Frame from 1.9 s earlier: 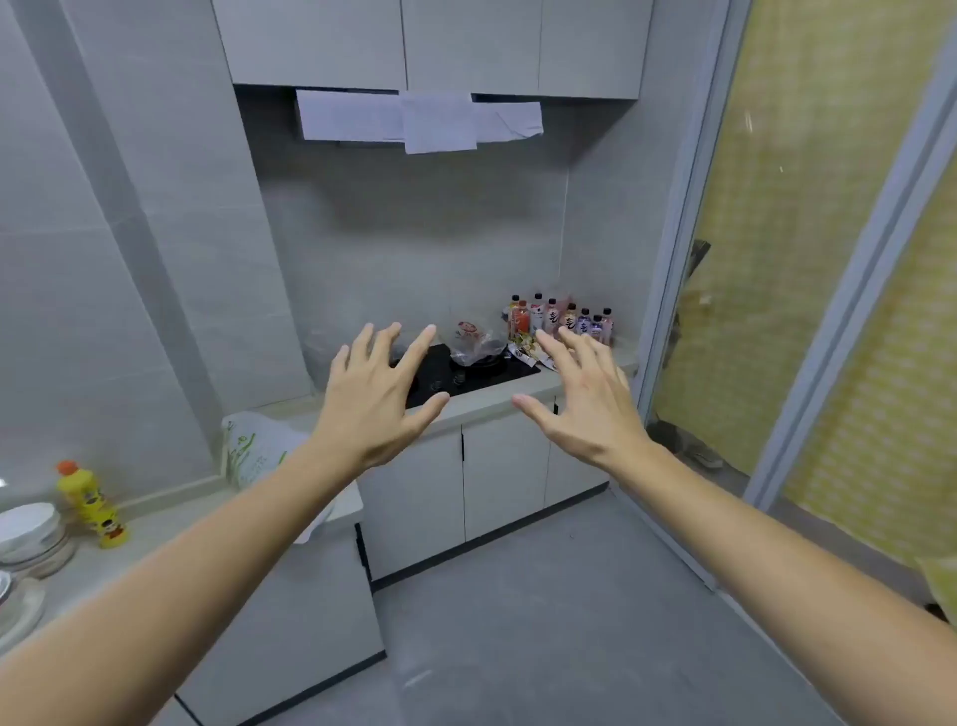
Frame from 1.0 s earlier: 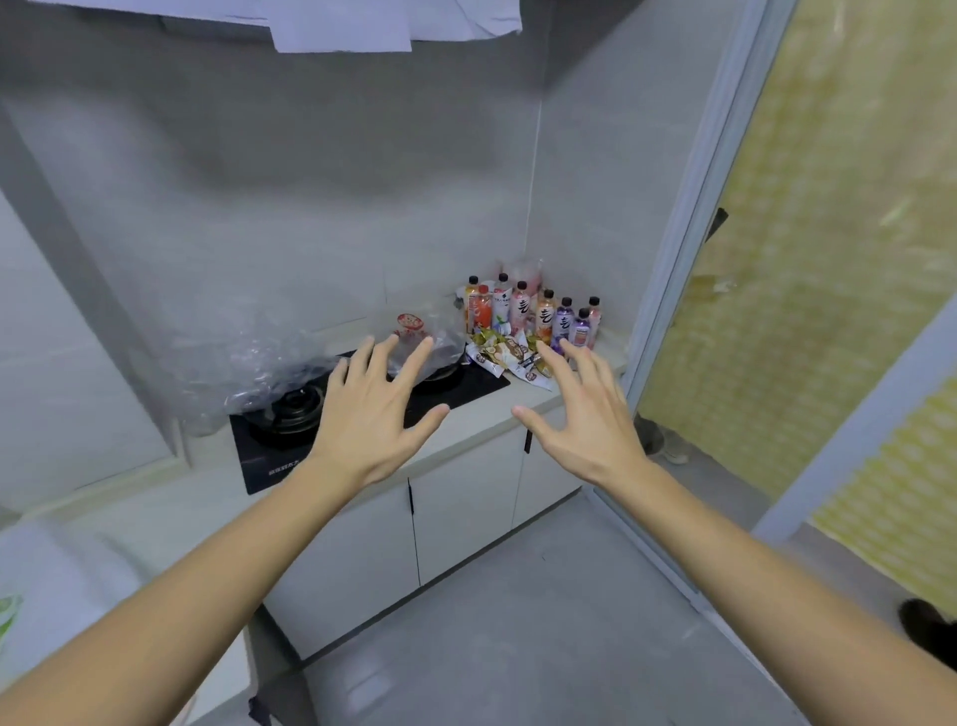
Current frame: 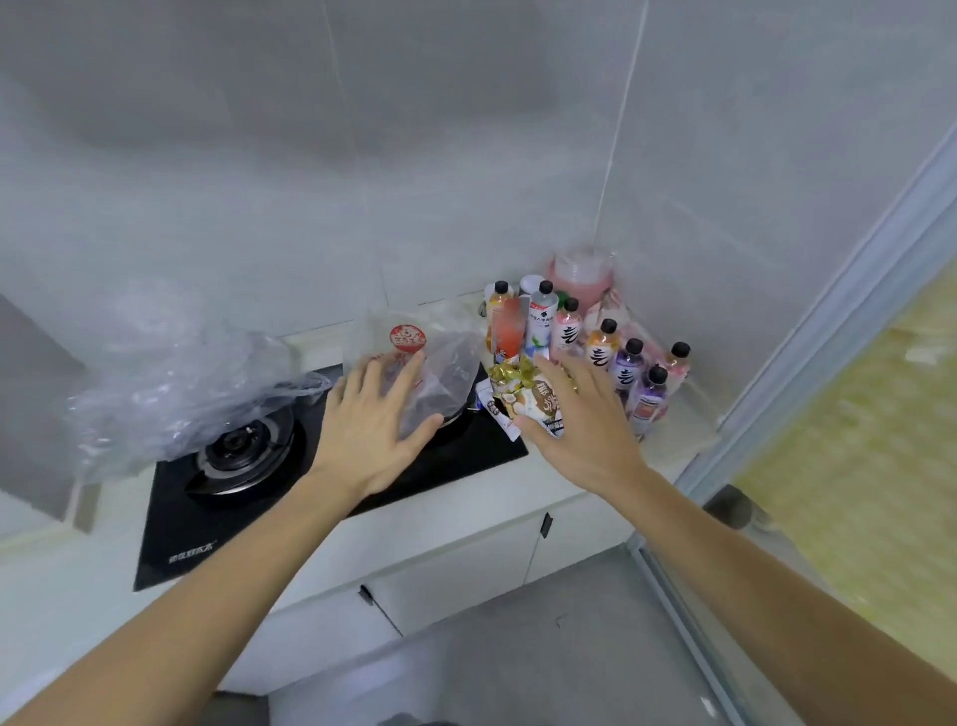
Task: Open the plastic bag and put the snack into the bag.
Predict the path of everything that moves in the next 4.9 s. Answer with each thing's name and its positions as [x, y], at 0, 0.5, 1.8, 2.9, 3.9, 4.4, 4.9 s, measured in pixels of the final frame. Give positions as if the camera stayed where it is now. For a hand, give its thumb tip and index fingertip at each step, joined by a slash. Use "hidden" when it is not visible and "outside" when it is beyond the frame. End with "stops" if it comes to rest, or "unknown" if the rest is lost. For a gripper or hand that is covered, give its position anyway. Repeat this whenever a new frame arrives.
translucent plastic bag with red print: [423, 364] [423, 364] [426, 406] [439, 434] [461, 423] [433, 394] [443, 427]
left hand: [436, 412]/[415, 355] [414, 357]/[393, 335] [391, 437]/[390, 415] [391, 343]/[379, 356] [389, 355]/[364, 363] [378, 350]/[362, 365] [387, 429]/[385, 436]
right hand: [520, 413]/[540, 358] [470, 352]/[484, 323] [480, 402]/[489, 401] [448, 335]/[452, 337] [478, 313]/[490, 316] [497, 337]/[500, 337] [500, 382]/[495, 380]

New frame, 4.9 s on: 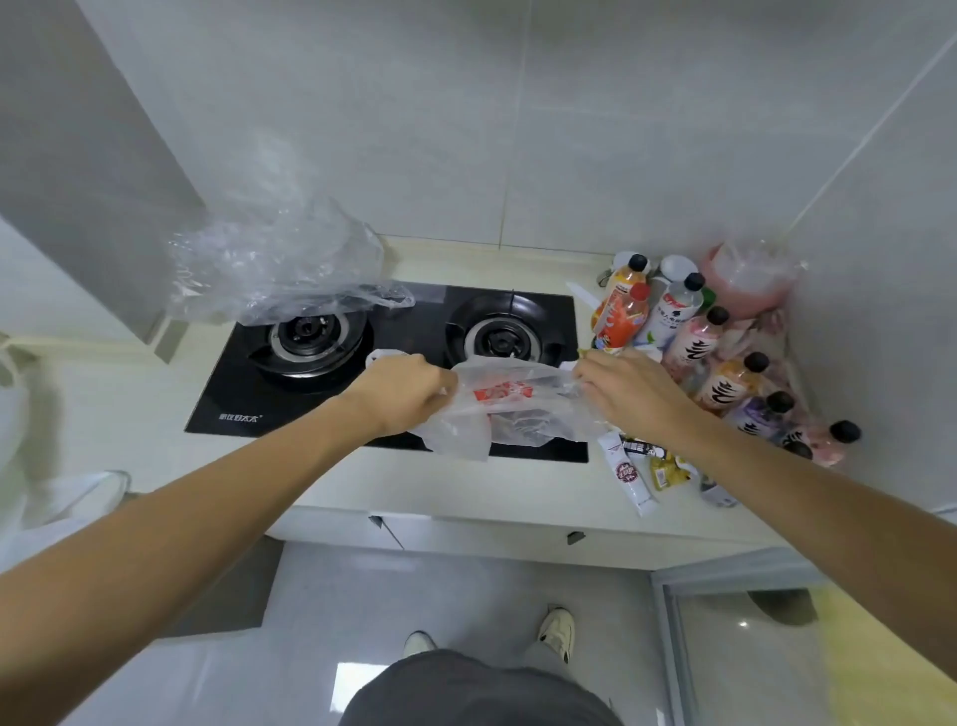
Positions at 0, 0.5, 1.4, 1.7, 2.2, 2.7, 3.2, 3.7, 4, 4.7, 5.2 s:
translucent plastic bag with red print: [505, 404] [507, 415] [516, 417] [521, 429] [500, 427] [502, 451] [496, 465] [498, 466] [501, 468] [491, 471] [491, 469]
left hand: [440, 392]/[436, 398] [468, 450]/[467, 369] [488, 411]/[455, 411] [485, 445]/[504, 427] [492, 435]/[469, 420] [459, 484]/[485, 417] [440, 452]/[491, 431] [468, 471]/[459, 455] [482, 492]/[469, 421] [463, 468]/[447, 457] [463, 491]/[459, 418]
right hand: [589, 387]/[584, 383] [583, 451]/[566, 384] [578, 408]/[592, 430] [576, 428]/[580, 418] [588, 436]/[561, 439] [567, 455]/[600, 465] [567, 462]/[530, 458] [542, 464]/[558, 436] [559, 499]/[549, 416] [539, 462]/[549, 448] [554, 494]/[536, 419]

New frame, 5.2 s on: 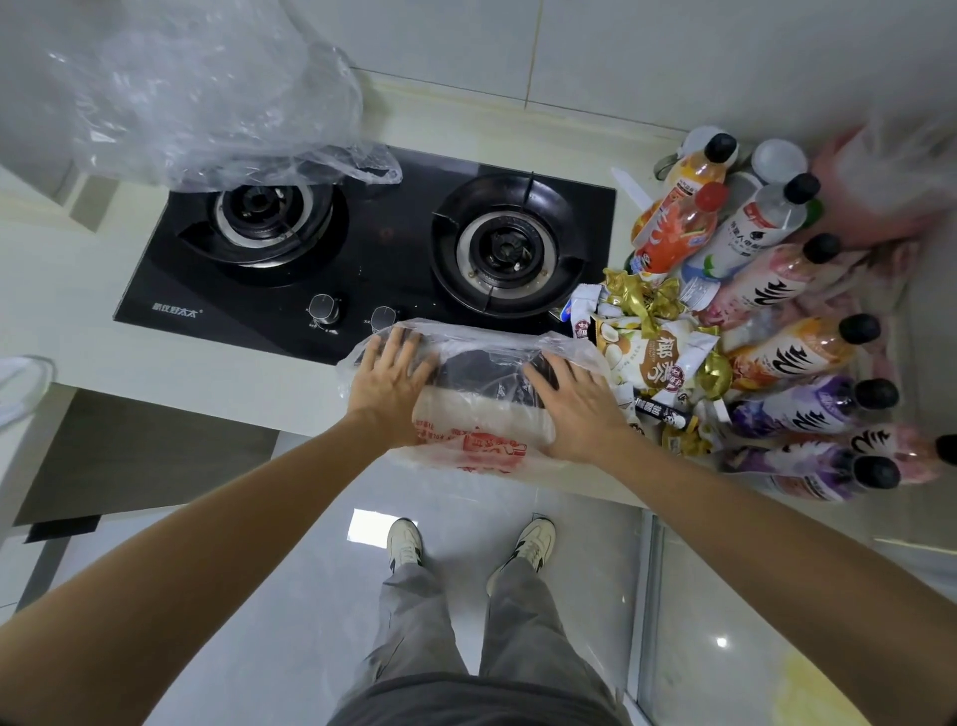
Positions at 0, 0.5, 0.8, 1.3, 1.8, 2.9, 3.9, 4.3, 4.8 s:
gold foil snack packet: hidden hidden [661, 315] [661, 315] [690, 302] [675, 296] [483, 384] [489, 380] [472, 364]
shiny gold snack packet: [713, 373] [713, 373] [713, 373] [713, 373] hidden hidden [524, 376] [537, 399] [560, 421]
left hand: [427, 433]/[432, 346] [439, 412]/[443, 347] [443, 401]/[445, 344] [547, 413]/[553, 355] [660, 320]/[670, 280] [659, 313]/[669, 290] [466, 390]/[485, 369] [494, 380]/[503, 353] [602, 352]/[611, 317]
right hand: [535, 452]/[529, 358] [534, 414]/[536, 362] [539, 407]/[538, 366] [627, 429]/[642, 389] [690, 369]/[712, 329] [716, 379]/[721, 324] [520, 401]/[520, 349] [548, 398]/[544, 349] [658, 390]/[660, 358]

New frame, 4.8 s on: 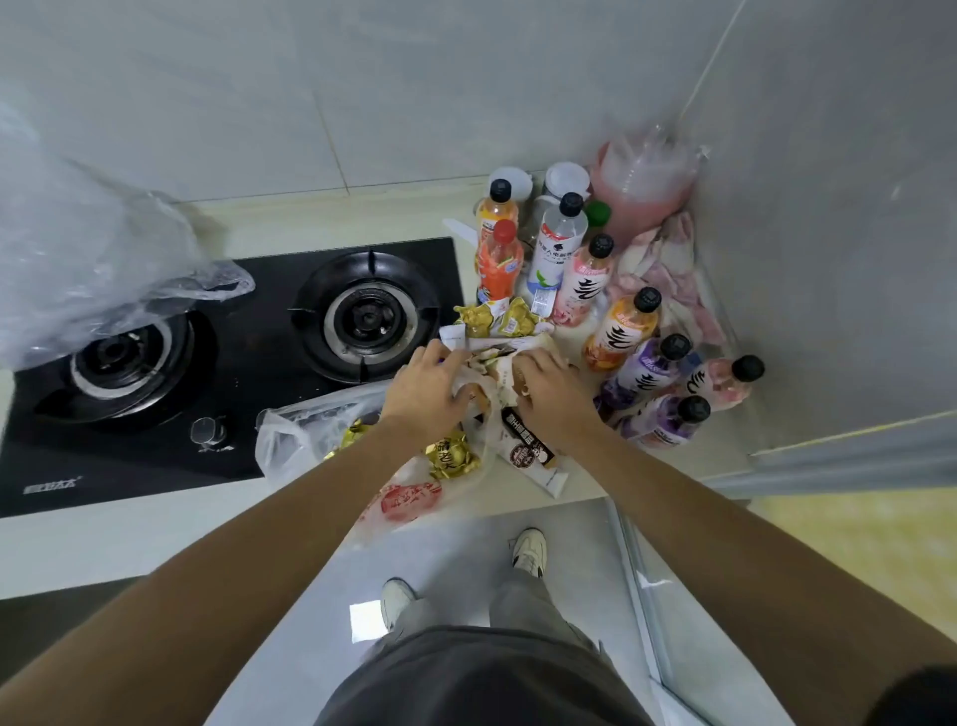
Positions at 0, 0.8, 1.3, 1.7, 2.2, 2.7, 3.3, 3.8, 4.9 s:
cream and brown snack pouch: [511, 374] [515, 368] [486, 347] [424, 446] [393, 426] [405, 415] stops
yellow and white snack packet: hidden [474, 352] [392, 377] [369, 444] [362, 438] [349, 447] [332, 459] stops
gold foil snack packet: hidden hidden hidden [514, 370] [514, 370] [514, 370] [531, 362] [530, 359] [373, 450]
white and gold snack packet: [545, 400] [545, 400] [545, 400] [545, 400] [545, 400] [545, 400] [559, 376] [567, 359] [397, 433]
left hand: [465, 385]/[464, 351] [475, 338]/[474, 346] [388, 382]/[393, 376] [345, 454]/[347, 455] [353, 476]/[344, 439] [390, 448]/[375, 411] [526, 387]/[530, 359] [506, 376]/[527, 346] [370, 466]/[357, 432]
right hand: [526, 399]/[519, 371] [548, 372]/[538, 365] [497, 339]/[506, 327] [425, 430]/[436, 422] [393, 423]/[397, 407] [459, 419]/[456, 390] [555, 440]/[545, 410] [558, 412]/[556, 392] [412, 457]/[408, 429]

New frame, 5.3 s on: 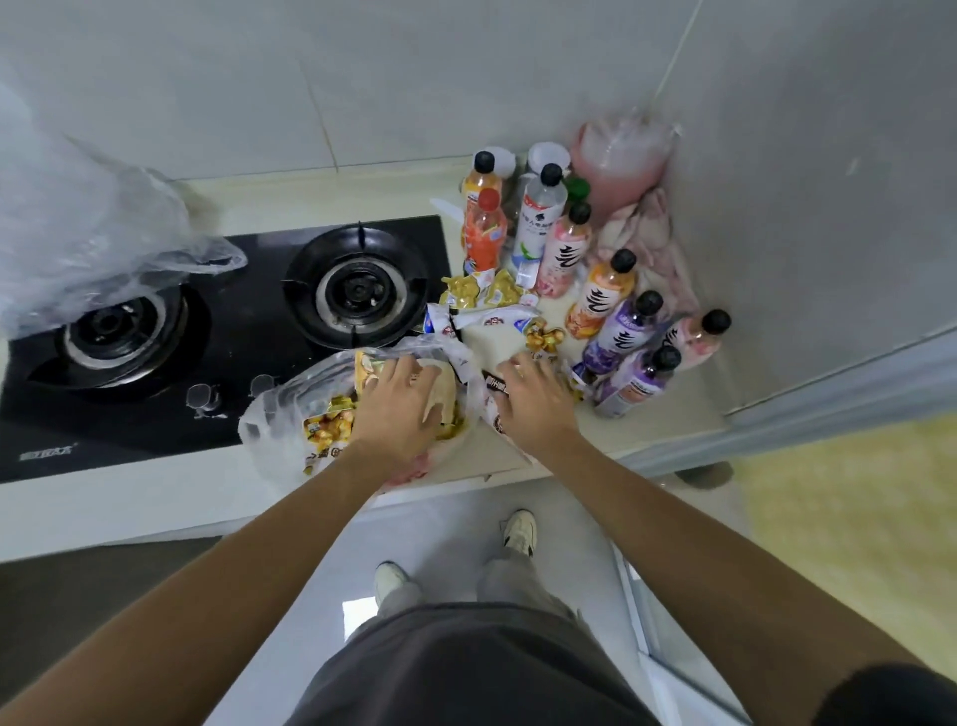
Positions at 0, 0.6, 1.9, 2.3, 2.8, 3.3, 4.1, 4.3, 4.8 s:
gold foil snack packet: [361, 433] [359, 466] stops
white stick sachet: [521, 433] [531, 439] [416, 370] [325, 409] [366, 434] [363, 392] stops
small gold snack packet: [553, 388] [557, 380] [473, 313] [377, 398] [383, 403] [392, 401] [408, 399] stops
white packet with nut picture: [544, 341] [544, 341] [544, 341] [544, 341] [544, 341] [544, 341] [541, 357] [526, 370] [525, 379]
left hand: [434, 409]/[430, 383] [523, 459]/[537, 418] [395, 402]/[440, 381] [332, 437]/[365, 411] [348, 424]/[360, 404] [435, 372]/[441, 350] [519, 372]/[540, 341] [517, 387]/[516, 357] [525, 402]/[527, 352]
right hand: [504, 394]/[506, 374] [565, 430]/[560, 392] [499, 354]/[481, 328] [409, 427]/[391, 397] [415, 428]/[394, 384] [502, 374]/[501, 352] [549, 421]/[546, 377] [559, 413]/[552, 382] [563, 411]/[555, 388]

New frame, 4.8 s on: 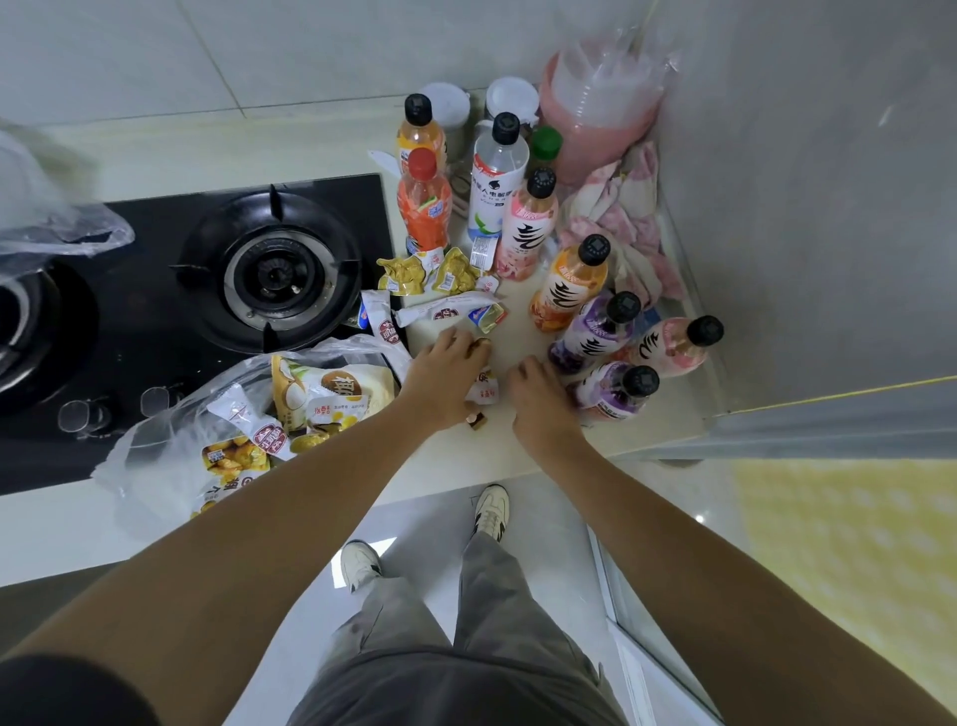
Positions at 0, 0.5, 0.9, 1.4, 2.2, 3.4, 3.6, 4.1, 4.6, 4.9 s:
white packet with nut picture: [480, 382] [468, 360] [274, 425] [241, 445] [231, 439] [231, 439] [231, 439] hidden hidden hidden
small blue snack packet: [516, 362] [506, 357] [311, 398] [270, 434] [289, 423] [289, 423] [289, 423] hidden hidden hidden
black stick sachet: [474, 418] [474, 418] [474, 418] [474, 418] [464, 403] [462, 403] [431, 397] [194, 410] hidden hidden
small blue snack packet: [487, 316] [487, 316] [487, 316] [487, 316] [482, 317] [495, 360] [477, 343] [296, 408] hidden hidden
left hand: [478, 411]/[482, 350] [464, 394]/[459, 329] [289, 462]/[253, 397] [250, 483]/[227, 427] [457, 412]/[447, 378] [430, 417]/[462, 398] [409, 406]/[430, 373] [235, 466]/[253, 424] [258, 439]/[268, 405] [322, 370]/[325, 337]
right hand: [524, 418]/[515, 391] [517, 372]/[514, 354] [315, 401]/[317, 378] [270, 433]/[268, 403] [494, 363]/[488, 330] [501, 377]/[496, 358] [487, 364]/[475, 335] [292, 434]/[273, 399] [331, 399]/[325, 368] [424, 345]/[415, 313]

